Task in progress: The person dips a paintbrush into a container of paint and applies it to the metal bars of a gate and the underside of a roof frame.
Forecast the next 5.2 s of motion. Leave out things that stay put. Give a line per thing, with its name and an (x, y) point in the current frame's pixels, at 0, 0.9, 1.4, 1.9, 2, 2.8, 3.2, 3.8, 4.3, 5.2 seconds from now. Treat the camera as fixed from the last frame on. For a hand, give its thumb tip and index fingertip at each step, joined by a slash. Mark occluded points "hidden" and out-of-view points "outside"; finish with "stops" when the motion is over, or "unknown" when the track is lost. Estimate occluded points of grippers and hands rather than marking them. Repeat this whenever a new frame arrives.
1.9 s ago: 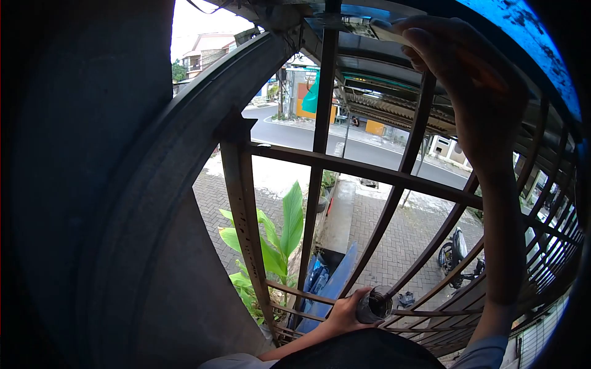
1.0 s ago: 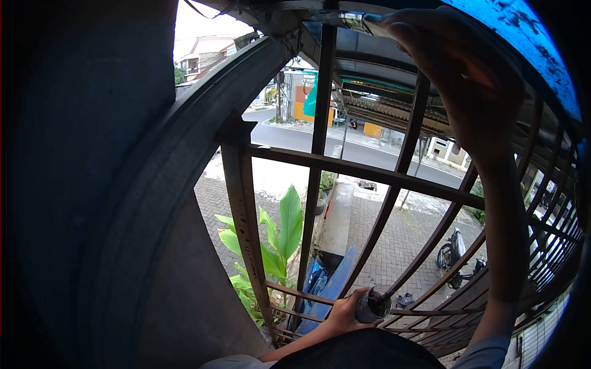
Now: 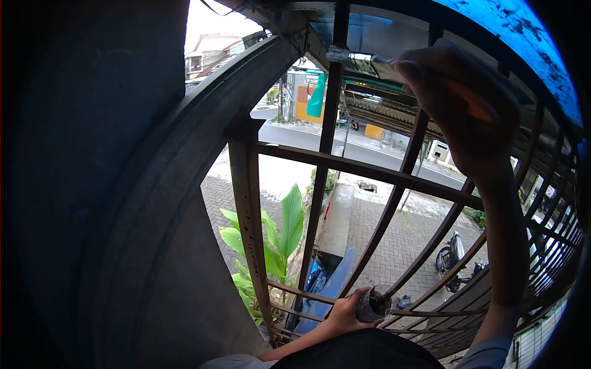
paintbrush with orange-tipped handle: (388, 70) (376, 127) (377, 137) (376, 112) (380, 83) (379, 81) (385, 100) (369, 138) (360, 161) (366, 135)
right hand: (422, 70)/(407, 57) (393, 125)/(391, 117) (391, 133)/(389, 121) (391, 125)/(387, 116) (397, 104)/(391, 94) (397, 104)/(392, 93) (398, 115)/(397, 107) (379, 153)/(379, 142) (369, 164)/(367, 154) (377, 123)/(373, 119)

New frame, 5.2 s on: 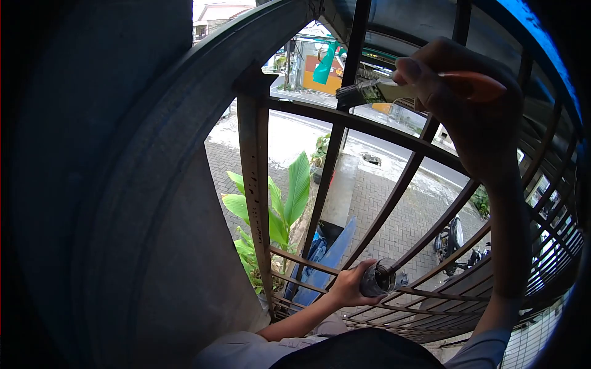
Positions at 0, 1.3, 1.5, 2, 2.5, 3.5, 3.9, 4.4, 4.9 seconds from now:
paintbrush with orange-tipped handle: (397, 90) (403, 88) (397, 89) (392, 90) (423, 66) (436, 36) (449, 38) (452, 28) (462, 20)
right hand: (411, 78)/(404, 76) (416, 81)/(412, 77) (418, 86)/(411, 77) (423, 84)/(410, 74) (461, 58)/(446, 48) (479, 24)/(458, 25) (482, 23)/(457, 28) (480, 30)/(463, 32) (488, 25)/(474, 25)

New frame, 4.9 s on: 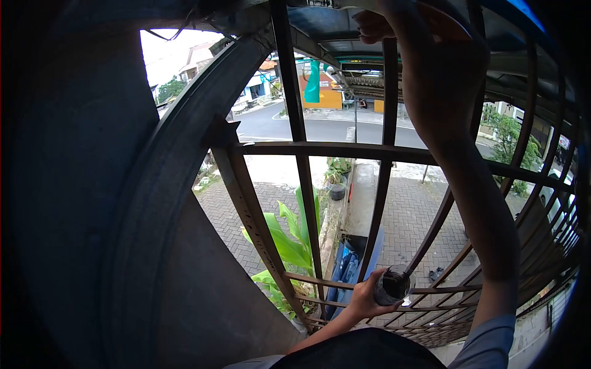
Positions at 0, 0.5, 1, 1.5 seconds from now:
paintbrush with orange-tipped handle: (356, 4) (351, 31) (331, 25) hidden
right hand: outside/(373, 0) (353, 8)/(352, 18) (352, 5)/(350, 17) outside/(366, 8)

